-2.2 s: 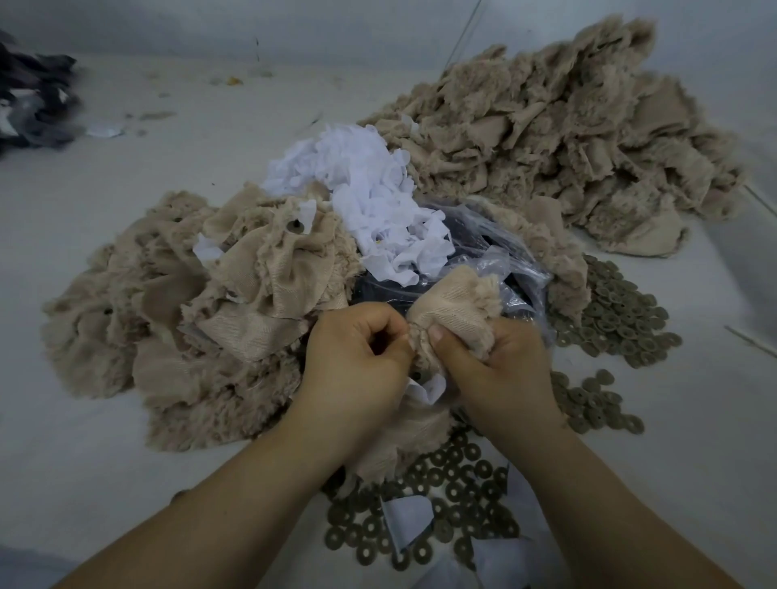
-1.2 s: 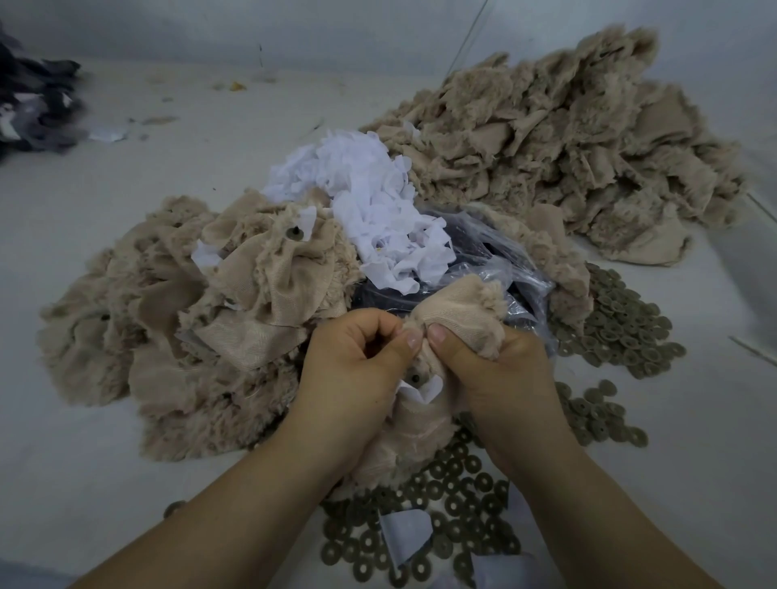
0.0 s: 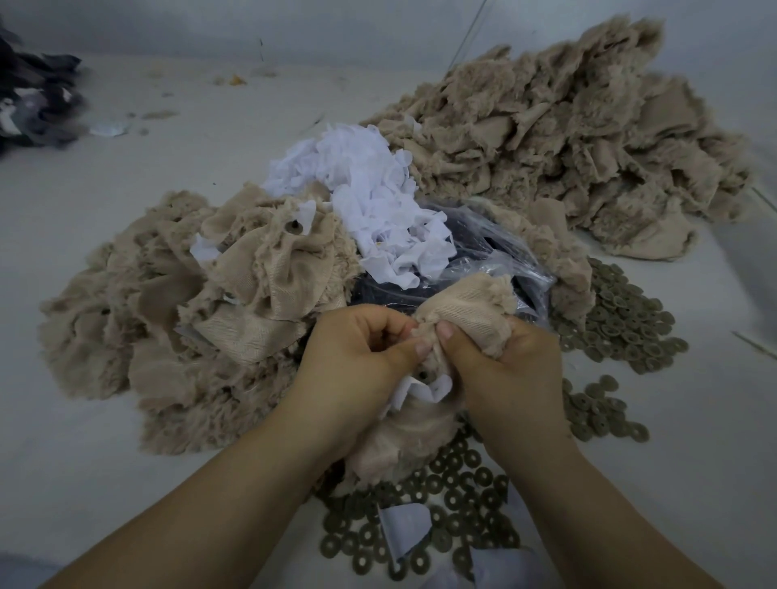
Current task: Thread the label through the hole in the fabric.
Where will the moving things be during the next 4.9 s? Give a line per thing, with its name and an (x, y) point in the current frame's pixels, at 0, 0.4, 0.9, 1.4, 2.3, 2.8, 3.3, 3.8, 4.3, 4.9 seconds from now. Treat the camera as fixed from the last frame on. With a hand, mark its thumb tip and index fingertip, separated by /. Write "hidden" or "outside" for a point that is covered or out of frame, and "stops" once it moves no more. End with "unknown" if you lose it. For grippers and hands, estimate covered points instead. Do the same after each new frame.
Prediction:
white fabric label: (420, 389) (415, 381) (425, 379) (427, 376) (427, 377) (421, 369) (427, 373) (411, 367) (414, 380) (418, 389)
left hand: (419, 337)/(423, 351) (414, 331)/(423, 342) (414, 320)/(418, 334) (408, 318)/(411, 343) (421, 305)/(425, 348) (406, 304)/(402, 346) (421, 302)/(428, 344) (417, 307)/(422, 336) (419, 318)/(412, 345) (428, 329)/(409, 351)
right hand: (447, 320)/(447, 343) (448, 315)/(442, 334) (428, 322)/(396, 322) (427, 320)/(388, 320) (430, 320)/(387, 319) (427, 325)/(393, 311) (439, 318)/(395, 312) (456, 306)/(400, 306) (433, 338)/(416, 315) (451, 303)/(427, 335)

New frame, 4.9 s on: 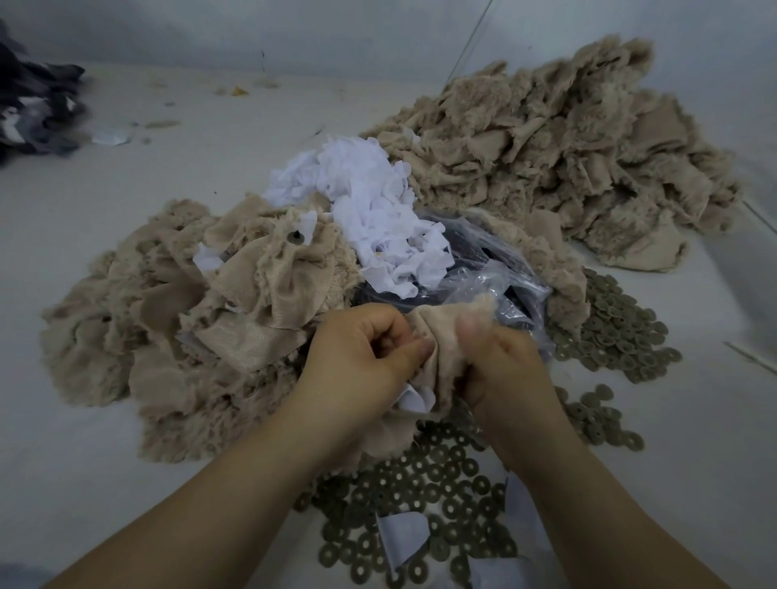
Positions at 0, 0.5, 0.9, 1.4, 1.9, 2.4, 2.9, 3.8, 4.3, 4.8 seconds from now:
beige plush fabric piece with safety eyes: (439, 370) (434, 377) (437, 375) (441, 373) (431, 368) (437, 367) (433, 370) (434, 364) (443, 365) (446, 350)
white fabric label: (416, 398) (415, 398) (426, 399) (422, 396) (424, 392) (425, 388) (422, 389) (429, 417) (427, 434) (442, 408)
left hand: (426, 339)/(407, 360) (418, 343)/(417, 359) (422, 342)/(421, 358) (433, 340)/(424, 358) (407, 323)/(423, 339) (428, 332)/(424, 336) (426, 337)/(422, 342) (432, 386)/(444, 377) (430, 401)/(457, 412) (438, 380)/(427, 394)
right hand: (449, 314)/(425, 345) (441, 330)/(431, 341) (447, 323)/(453, 357) (451, 321)/(449, 355) (451, 311)/(445, 335) (439, 319)/(441, 356) (441, 329)/(431, 344) (434, 330)/(428, 351) (438, 325)/(450, 363) (437, 328)/(453, 367)

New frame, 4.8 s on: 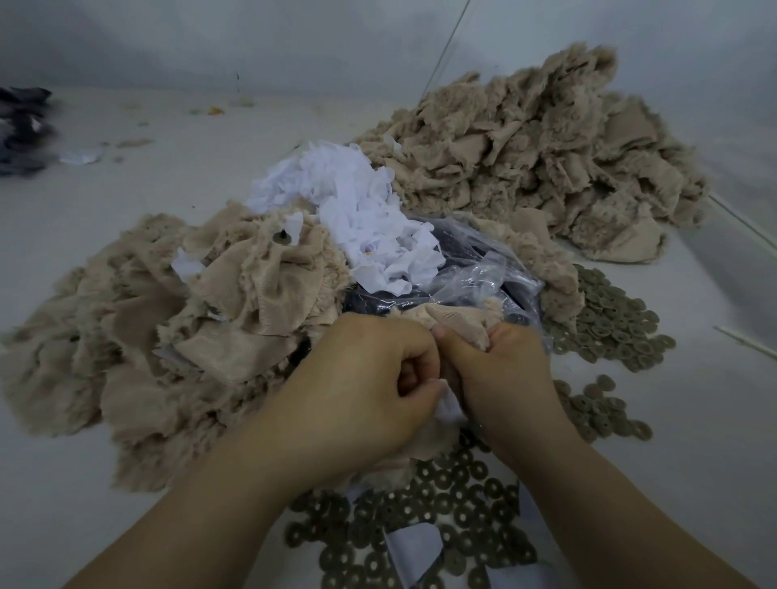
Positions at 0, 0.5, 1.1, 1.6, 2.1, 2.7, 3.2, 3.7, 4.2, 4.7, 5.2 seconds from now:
beige plush fabric piece with safety eyes: (447, 346) (443, 323) (408, 443) (402, 443) (400, 451) (405, 447) (410, 443) (400, 440) (432, 397) (430, 403) (428, 404)
white fabric label: (448, 406) (492, 357) (444, 403) (448, 401) (452, 410) (455, 393) (455, 382) (443, 400) (426, 372) (421, 378) (422, 382)
left hand: (442, 376)/(432, 391) (493, 352)/(487, 383) (475, 370)/(462, 368) (406, 370)/(470, 347) (465, 392)/(457, 375) (458, 359)/(456, 358) (454, 364)/(472, 363) (439, 369)/(448, 360) (416, 329)/(411, 349) (413, 338)/(406, 352) (407, 345)/(405, 357)
right hand: (434, 326)/(455, 365) (457, 344)/(461, 349) (440, 346)/(467, 376) (452, 360)/(474, 381) (440, 338)/(450, 359) (446, 334)/(461, 361) (440, 342)/(461, 370) (437, 327)/(457, 370) (428, 321)/(449, 370) (430, 324)/(453, 374) (415, 331)/(437, 368)

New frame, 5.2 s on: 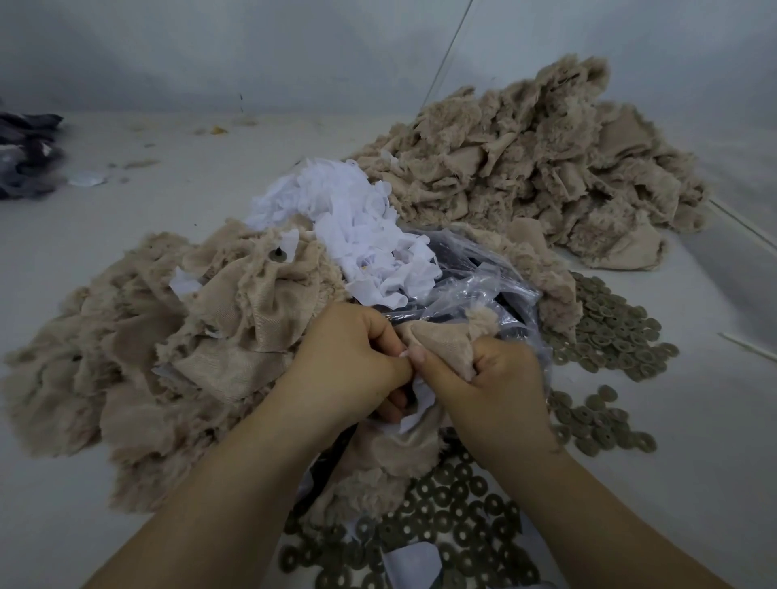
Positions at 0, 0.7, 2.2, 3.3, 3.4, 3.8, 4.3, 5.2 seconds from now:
beige plush fabric piece with safety eyes: (425, 419) (418, 423) (428, 423) (427, 421) (430, 420) (425, 424) (406, 445) (402, 441)
left hand: (404, 359)/(401, 371) (396, 355)/(395, 377) (399, 359)/(401, 367) (400, 364)/(418, 363) (401, 364)/(419, 363) (403, 362)/(420, 358) (401, 359)/(409, 363) (399, 356)/(406, 356)
right hand: (410, 345)/(434, 381) (422, 345)/(447, 391) (485, 476)/(505, 478) (445, 466)/(459, 463) (445, 465)/(462, 468) (455, 452)/(448, 453) (426, 315)/(409, 302) unknown

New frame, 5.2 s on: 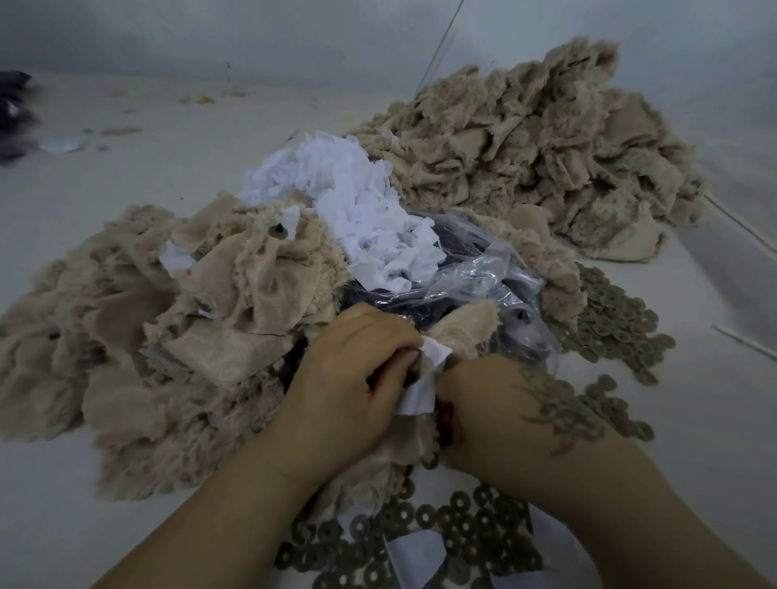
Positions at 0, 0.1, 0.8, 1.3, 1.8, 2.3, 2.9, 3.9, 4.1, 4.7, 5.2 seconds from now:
beige plush fabric piece with safety eyes: (407, 427) (406, 427) (411, 418) (420, 429) (413, 435) (418, 418) (415, 418) (400, 417) (406, 410) (390, 334) (383, 280)
white fabric label: (422, 378) (423, 378) (423, 376) (434, 390) (429, 388) (415, 382) (427, 379) (422, 389) (428, 376) (428, 284) (394, 245)
small olive washer: hidden hidden hidden (425, 327) (417, 321) hidden hidden hidden hidden (424, 268) hidden
left hand: (405, 341)/(412, 341) (405, 341)/(412, 340) (408, 339)/(415, 334) (419, 348)/(427, 347) (416, 337)/(419, 336) (407, 335)/(416, 337) (412, 338)/(412, 339) (410, 322)/(397, 342) (410, 315)/(401, 333) (361, 256)/(375, 284) (362, 285)/(395, 254)

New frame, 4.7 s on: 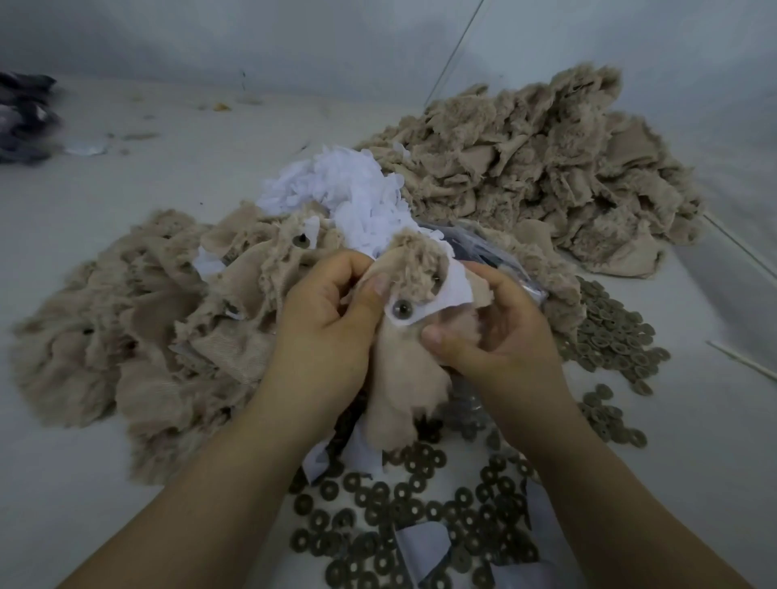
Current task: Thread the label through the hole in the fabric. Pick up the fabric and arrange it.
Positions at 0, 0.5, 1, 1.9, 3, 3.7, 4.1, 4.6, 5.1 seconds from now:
beige plush fabric piece with safety eyes: (410, 340) (405, 297) (334, 267) (253, 233) (243, 258) stops
white fabric label: (439, 295) (409, 258) hidden hidden hidden hidden hidden hidden hidden
beige plush fabric piece: (546, 267) (546, 267) (509, 222) (567, 298) (393, 334) (412, 376) (405, 328) (441, 344) (464, 317)
left hand: (380, 268)/(391, 294) (378, 294)/(411, 267) (359, 243)/(351, 229) (268, 317)/(339, 247) (362, 271)/(398, 266) (411, 322)/(422, 309) (368, 288)/(387, 260) (360, 313)/(385, 255) (389, 291)/(391, 298)
right hand: (426, 319)/(447, 271) (444, 301)/(445, 274) (520, 226)/(513, 213) (510, 222)/(547, 210) (453, 243)/(455, 251) (462, 240)/(448, 292) (417, 299)/(430, 344) (444, 282)/(436, 297) (507, 236)/(429, 264)

